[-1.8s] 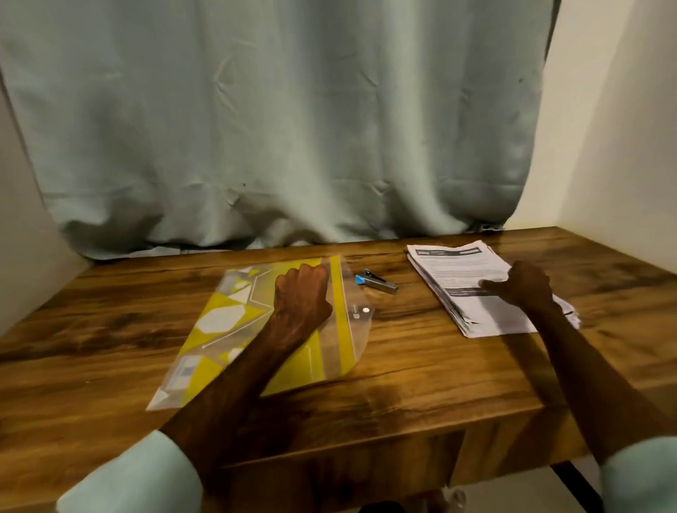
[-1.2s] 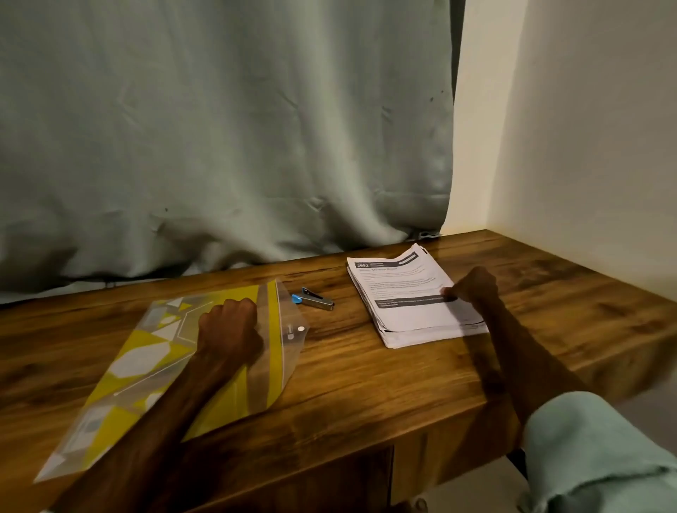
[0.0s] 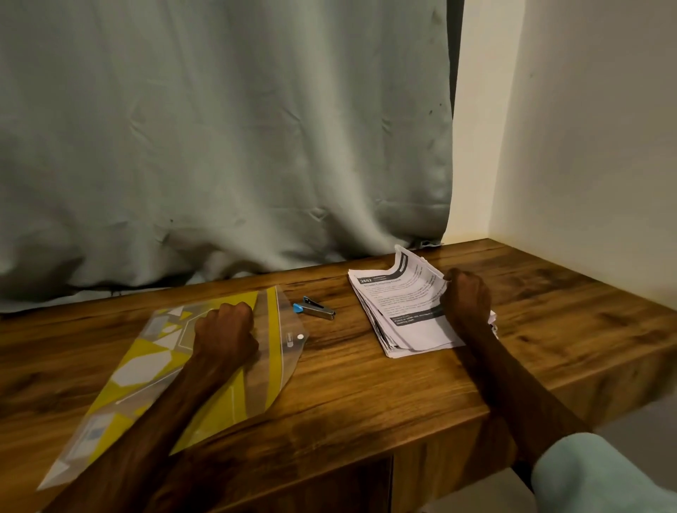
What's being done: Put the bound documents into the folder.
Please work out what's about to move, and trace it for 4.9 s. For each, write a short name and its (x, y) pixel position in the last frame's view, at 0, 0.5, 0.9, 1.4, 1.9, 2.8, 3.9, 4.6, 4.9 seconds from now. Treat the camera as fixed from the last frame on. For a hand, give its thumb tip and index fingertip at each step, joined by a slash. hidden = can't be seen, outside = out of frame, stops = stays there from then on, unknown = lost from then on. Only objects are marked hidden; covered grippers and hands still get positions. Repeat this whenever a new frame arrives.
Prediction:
yellow patterned plastic folder: (182, 370) (182, 370) (179, 370) (152, 379) (141, 386) (148, 387) (151, 383) (157, 386) (155, 388)
bound document with thin dark stripes: (410, 303) (405, 301) (400, 301) (335, 290) (268, 322) (232, 357) (230, 378) stops
left hand: (241, 334)/(243, 321) (240, 332)/(244, 320) (234, 328)/(241, 318) (194, 323)/(204, 304) (198, 327)/(210, 315) (210, 336)/(221, 319) stops
right hand: (444, 291)/(449, 280) (433, 284)/(446, 269) (432, 292)/(437, 284) (373, 294)/(372, 289) (310, 319)/(307, 316) (243, 367)/(244, 358) (235, 353)/(237, 365) (306, 308)/(303, 303) (433, 292)/(451, 288)

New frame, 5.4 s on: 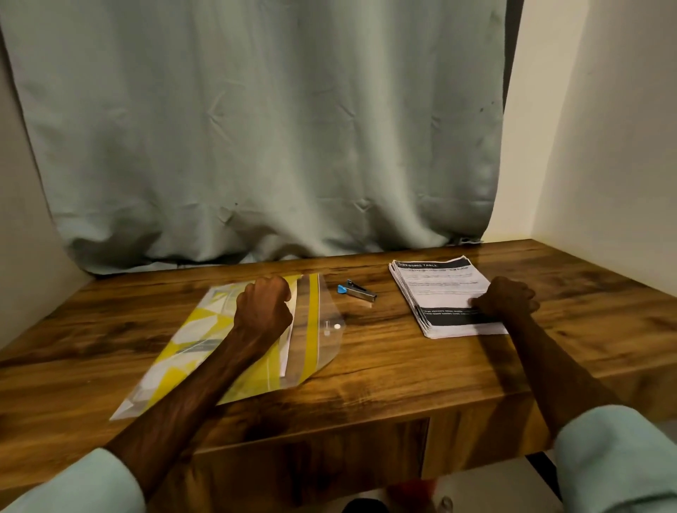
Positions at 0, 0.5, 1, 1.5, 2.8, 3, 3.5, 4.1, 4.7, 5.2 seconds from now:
bound document with dark title band: (446, 296) (453, 291) (438, 240) (395, 266) (397, 311) (395, 302) (354, 299) (291, 326) (281, 327) (281, 330)
left hand: (274, 307)/(286, 297) (278, 310)/(289, 298) (276, 306)/(286, 295) (269, 294)/(275, 282) (272, 298)/(282, 286) (271, 297)/(280, 286) (269, 297)/(278, 284) stops
right hand: (468, 306)/(499, 296) (485, 286)/(497, 278) (490, 233)/(479, 220) (452, 256)/(449, 254) (420, 303)/(438, 294) (428, 294)/(428, 289) (391, 304)/(388, 299) (307, 315)/(303, 312) (289, 329)/(293, 312) (292, 321)/(296, 322)

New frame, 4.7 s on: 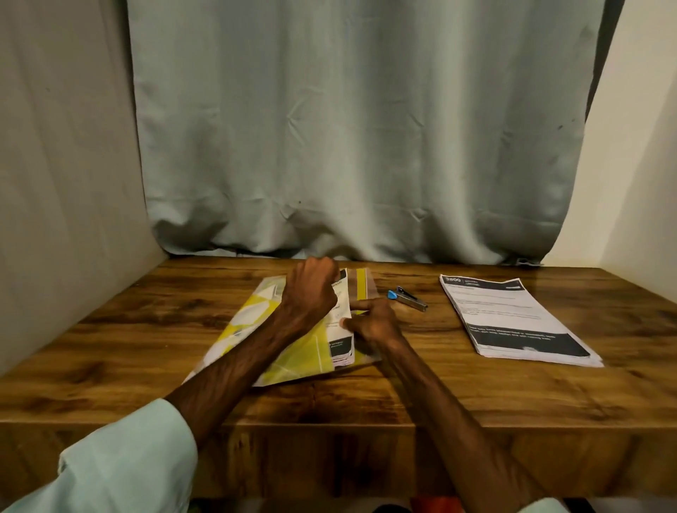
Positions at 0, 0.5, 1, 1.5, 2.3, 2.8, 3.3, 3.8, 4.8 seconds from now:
bound document with dark title band: (336, 323) (335, 325) (332, 333) (334, 349) (334, 349) (334, 349) (334, 349) hidden hidden
bound document with numbered header: (511, 318) (511, 318) (511, 318) (511, 318) (506, 319) (503, 316) (497, 259) (418, 310) (344, 327)
left hand: (323, 287)/(335, 279) (327, 289)/(336, 281) (326, 292)/(338, 282) (329, 298)/(338, 290) (343, 319)/(347, 303) (339, 316)/(347, 304) (338, 313)/(347, 302) (323, 289)/(327, 280) (327, 292)/(335, 281)
right hand: (342, 326)/(346, 310) (345, 319)/(349, 320) (335, 320)/(346, 315) (392, 305)/(389, 305) (526, 326)/(553, 317) (547, 311)/(554, 308) (538, 241)/(531, 239) (458, 315)/(462, 313) (347, 319)/(344, 308)

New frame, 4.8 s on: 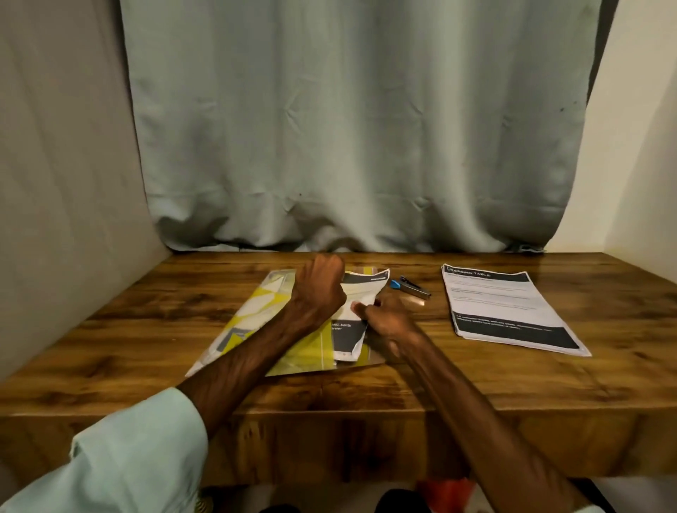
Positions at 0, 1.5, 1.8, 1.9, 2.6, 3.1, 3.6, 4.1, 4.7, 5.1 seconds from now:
bound document with numbered header: (349, 315) (338, 333) (337, 338) (337, 338) hidden hidden hidden hidden hidden hidden
bound document with dark title band: (506, 307) (506, 307) (506, 307) (506, 307) (504, 306) (502, 303) (508, 248) (427, 305) (388, 308) (360, 308)
left hand: (331, 282)/(338, 272) (333, 287)/(340, 274) (332, 290)/(340, 280) (335, 293)/(342, 284) (347, 313)/(351, 298) (344, 309)/(349, 296) (342, 305)/(349, 293) (331, 288)/(336, 279) (333, 284)/(339, 272) (333, 283)/(341, 273)
right hand: (351, 309)/(348, 298) (346, 310)/(347, 315) (358, 304)/(357, 309) (396, 293)/(393, 297) (496, 319)/(543, 315) (529, 311)/(548, 311) (520, 273)/(528, 270) (463, 326)/(466, 322) (415, 307)/(419, 306) (370, 310)/(368, 302)

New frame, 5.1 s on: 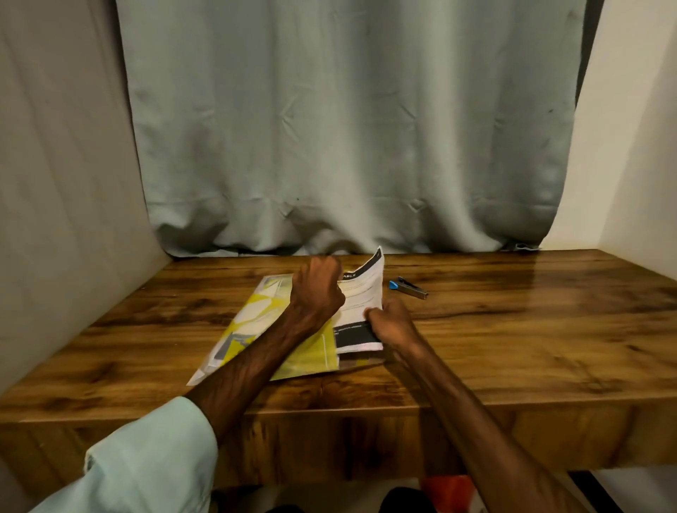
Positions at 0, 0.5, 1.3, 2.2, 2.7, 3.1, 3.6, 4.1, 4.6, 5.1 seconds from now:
bound document with dark title band: (357, 307) (343, 324) (337, 323) hidden hidden hidden hidden hidden hidden hidden
left hand: (331, 285)/(338, 275) (333, 293)/(340, 281) (330, 293)/(339, 282) (335, 302)/(338, 291) (333, 315)/(329, 295) (333, 320)/(327, 300) (312, 321)/(314, 317) stops
right hand: (368, 310)/(366, 303) (339, 305)/(335, 321) (342, 317)/(338, 318) (336, 316)/(331, 327) (359, 326)/(350, 324) (369, 328)/(384, 321) (376, 328)/(387, 329) (366, 307)/(363, 308) (327, 321)/(318, 315) (325, 328)/(328, 328)

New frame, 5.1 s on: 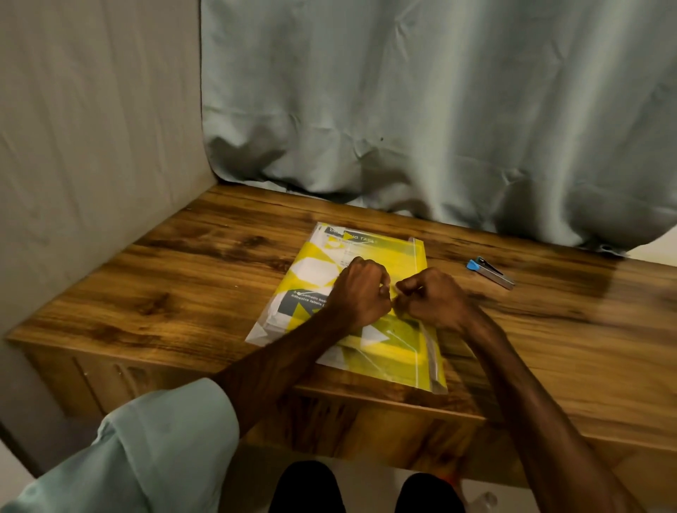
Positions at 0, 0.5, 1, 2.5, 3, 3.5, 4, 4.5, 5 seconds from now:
yellow patterned plastic folder: (354, 303) (355, 300) (355, 300) (310, 275) (205, 261) (202, 268) (196, 263) stops
small blue and metal stapler: (491, 273) (491, 273) (491, 273) (491, 273) (491, 273) (491, 273) (491, 273) (487, 270) (355, 236)
left hand: (381, 290)/(387, 287) (370, 291)/(385, 285) (369, 292)/(383, 286) (325, 265)/(314, 254) (236, 258)/(234, 248) (224, 268)/(226, 249) (279, 265)/(287, 251) (392, 277)/(384, 270) (308, 244)/(302, 229)
right hand: (403, 303)/(403, 302) (407, 299)/(401, 296) (404, 295)/(397, 288) (356, 258)/(357, 244) (249, 247)/(270, 246) (250, 256)/(276, 260) (358, 272)/(357, 259) (485, 282)/(495, 273) (363, 240)/(365, 236)

